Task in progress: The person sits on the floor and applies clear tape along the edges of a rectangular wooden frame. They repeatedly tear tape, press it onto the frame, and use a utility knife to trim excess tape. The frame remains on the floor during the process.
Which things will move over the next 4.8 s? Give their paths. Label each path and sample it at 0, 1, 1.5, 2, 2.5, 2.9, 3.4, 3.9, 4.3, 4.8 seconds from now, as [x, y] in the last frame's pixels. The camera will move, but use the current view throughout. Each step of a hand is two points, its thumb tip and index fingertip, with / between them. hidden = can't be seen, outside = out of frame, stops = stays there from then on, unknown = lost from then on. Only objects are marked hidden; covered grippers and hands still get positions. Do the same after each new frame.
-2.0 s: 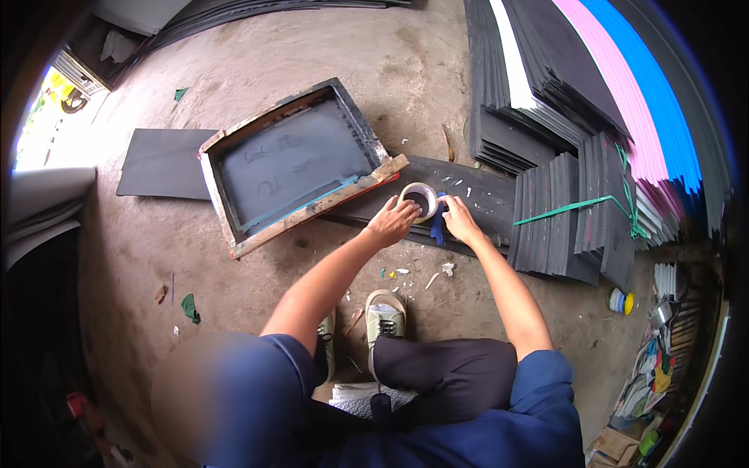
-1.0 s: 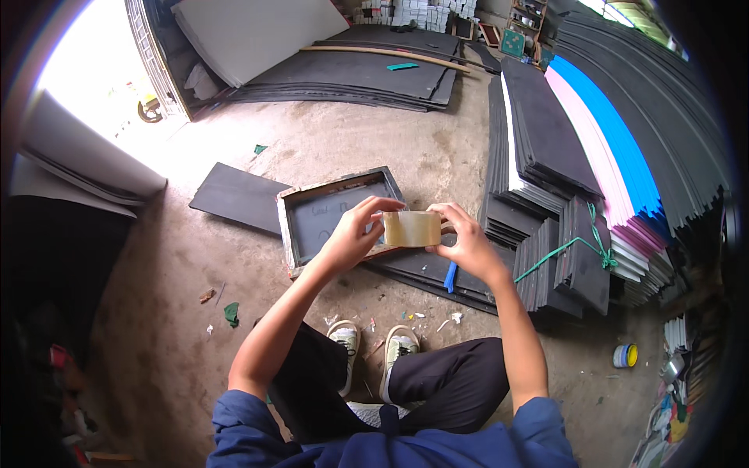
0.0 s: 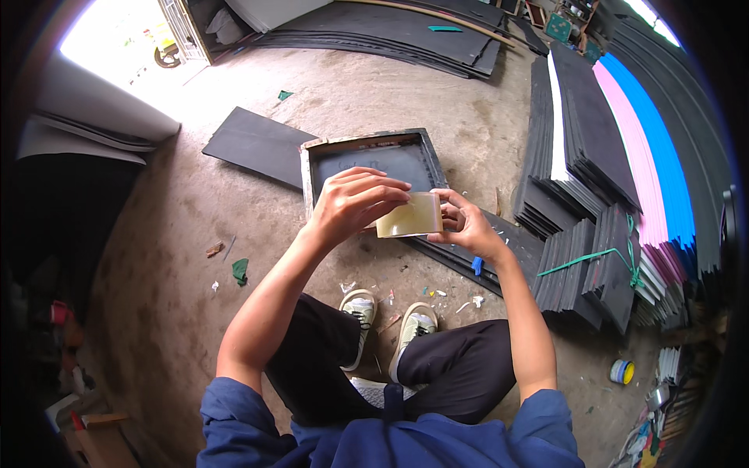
roll of clear tape: [410, 215] [392, 204] [371, 191] [395, 195] [407, 200] [313, 220] [298, 232] [295, 232] [296, 243] [302, 243]
strip of clear tape: hidden hidden hidden hidden hidden [405, 206] [382, 221] [379, 222] [378, 231] [381, 231]
left hand: [401, 203]/[403, 193] [401, 203]/[378, 148] [376, 185]/[355, 147] [401, 195]/[391, 170] [406, 212]/[391, 190] [327, 215]/[308, 216] [302, 224]/[284, 228] [294, 217]/[284, 227] [307, 234]/[290, 240] [314, 237]/[306, 238]
right hand: [429, 241]/[428, 195] [415, 189]/[418, 186] [393, 175]/[393, 173] [410, 176]/[416, 173] [442, 179]/[448, 179] [487, 187]/[489, 187] [449, 215]/[458, 200] [453, 211]/[464, 199] [456, 212]/[466, 201] [455, 209]/[475, 206]

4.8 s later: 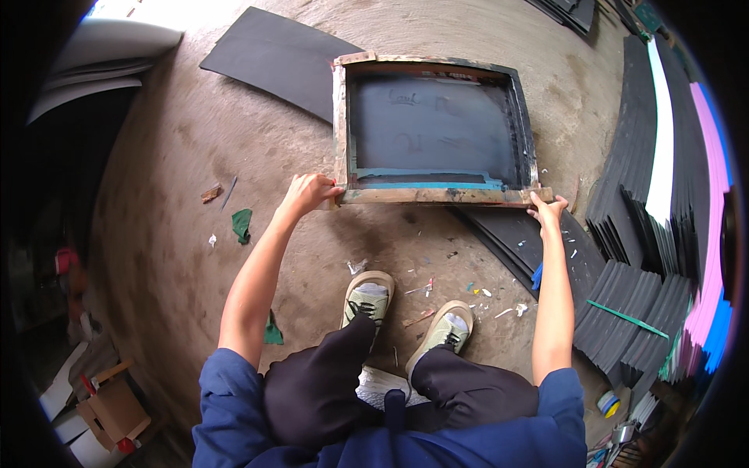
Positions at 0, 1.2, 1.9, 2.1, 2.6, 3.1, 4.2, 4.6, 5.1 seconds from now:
roll of clear tape: [325, 197] [345, 199] [355, 203] [354, 203] [351, 202] [324, 209] [527, 223] [524, 231] [524, 231]
blue utility knife: [537, 276] [468, 195] [388, 236] [392, 250] [429, 238] hidden [528, 252] [518, 261] [518, 261]
strip of clear tape: [435, 197] [455, 188] [462, 190] [462, 190] [463, 189] [461, 189] [480, 188] [480, 188] [461, 201]
left hand: [344, 192]/[332, 188] [362, 189]/[351, 183] [375, 192]/[360, 187] [375, 192]/[361, 187] [365, 187]/[354, 190] [336, 207]/[324, 200] [514, 245]/[525, 234] [421, 205]/[429, 158] [379, 213]/[387, 179]
right hand: [532, 191]/[554, 194] [458, 195]/[464, 185] [383, 201]/[390, 194] [386, 221]/[392, 215] [403, 191]/[421, 182] [394, 192]/[413, 178] [530, 239]/[546, 236] [554, 172]/[557, 161] [543, 197]/[545, 184]

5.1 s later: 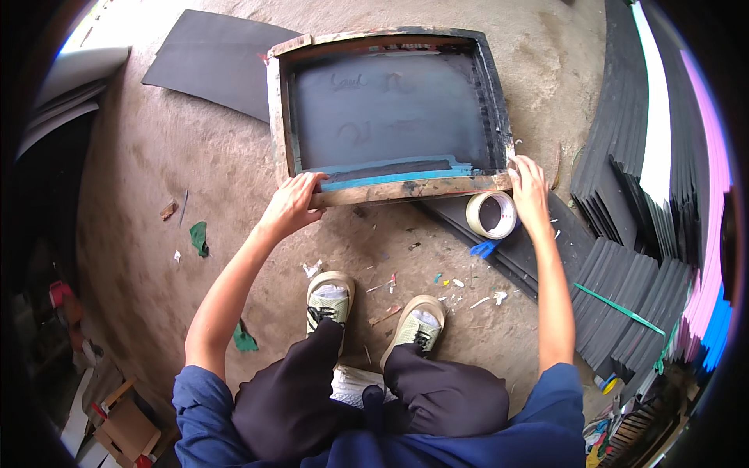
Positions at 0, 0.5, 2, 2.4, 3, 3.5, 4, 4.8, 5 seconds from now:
strip of clear tape: [412, 188] [406, 189] [396, 202] [397, 211] [398, 187] [397, 187] [396, 188] [403, 184] [404, 184]
left hand: [323, 211]/[325, 174] [308, 195]/[307, 189] [288, 210]/[286, 202] [269, 216]/[262, 203] [301, 198]/[295, 196] [303, 200]/[295, 197] [304, 198]/[296, 194] [297, 197]/[294, 192] [295, 196]/[292, 192]
right hand: [513, 172]/[515, 157] [513, 176]/[516, 174] [523, 196]/[530, 190] [540, 178]/[542, 172] [497, 172]/[502, 170] [495, 170]/[499, 166] [494, 171]/[497, 166] [521, 161]/[525, 157] [520, 161]/[525, 158]

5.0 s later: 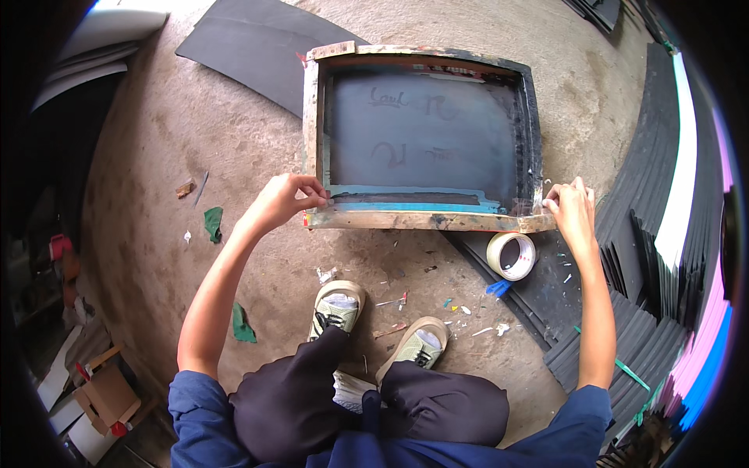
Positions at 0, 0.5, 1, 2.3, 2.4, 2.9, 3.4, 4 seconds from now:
left hand: [323, 203]/[320, 198] [326, 204]/[322, 199] [326, 205]/[324, 201] [324, 198]/[326, 176] [321, 191]/[326, 172] [483, 216]/[482, 185] [527, 225]/[524, 200] [494, 210]/[519, 215]
right hand: [548, 204]/[553, 201] [532, 204]/[537, 201] [525, 206]/[525, 203] [523, 196]/[522, 184] [526, 192]/[524, 180] [539, 192]/[544, 175] stops

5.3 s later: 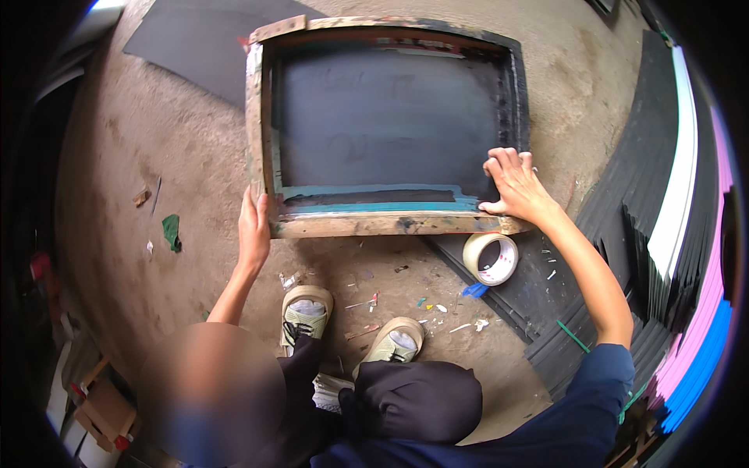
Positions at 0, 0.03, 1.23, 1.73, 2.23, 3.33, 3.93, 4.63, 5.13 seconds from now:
roll of clear tape: [490, 257] [490, 257] [490, 257] [490, 257] [490, 257] [490, 257] [495, 250] [517, 461] outside
left hand: [263, 194]/[246, 182] [263, 196]/[249, 186] [275, 154]/[261, 122] [277, 152]/[264, 120] [275, 154]/[261, 123] [305, 204]/[311, 178] [461, 269]/[491, 256] outside/[506, 461] outside
right hand: [488, 207]/[491, 170] [487, 207]/[491, 170] [305, 181]/[306, 144] [298, 176]/[298, 143] [313, 202]/[324, 192] [470, 213]/[468, 205] [516, 262]/[522, 252] [520, 415]/[624, 420] outside

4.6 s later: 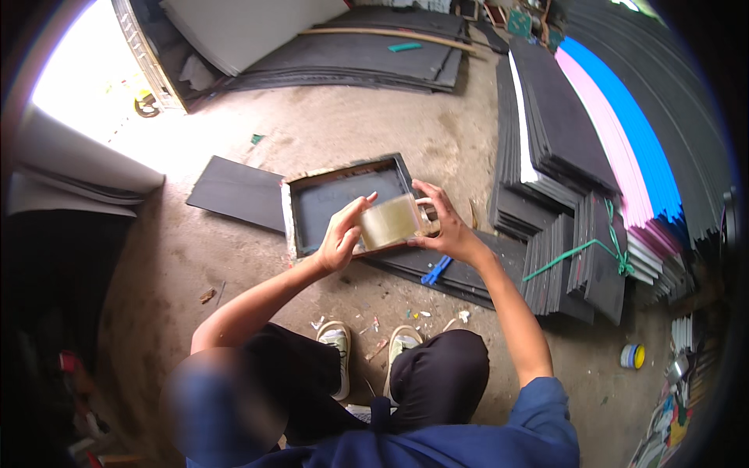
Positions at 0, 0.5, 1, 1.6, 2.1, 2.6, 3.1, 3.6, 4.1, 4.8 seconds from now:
roll of clear tape: [390, 222] [342, 235] [348, 240] [355, 247] [353, 246] [353, 245] [360, 241] [362, 243] [351, 228] [355, 229]
left hand: [360, 229]/[372, 213] [310, 243]/[322, 217] [316, 247]/[325, 225] [323, 248]/[330, 236] [332, 232]/[333, 229] [330, 239]/[335, 232] [332, 251]/[344, 226] [341, 252]/[345, 230] [356, 240]/[348, 228] [363, 243]/[354, 230]
right hand: [413, 241]/[416, 183] [362, 253]/[360, 211] [368, 256]/[367, 215] [374, 261]/[370, 222] [372, 260]/[369, 222] [373, 260]/[369, 222] [378, 256]/[375, 216] [385, 262]/[376, 214] [366, 225]/[367, 208] [373, 219]/[373, 209]

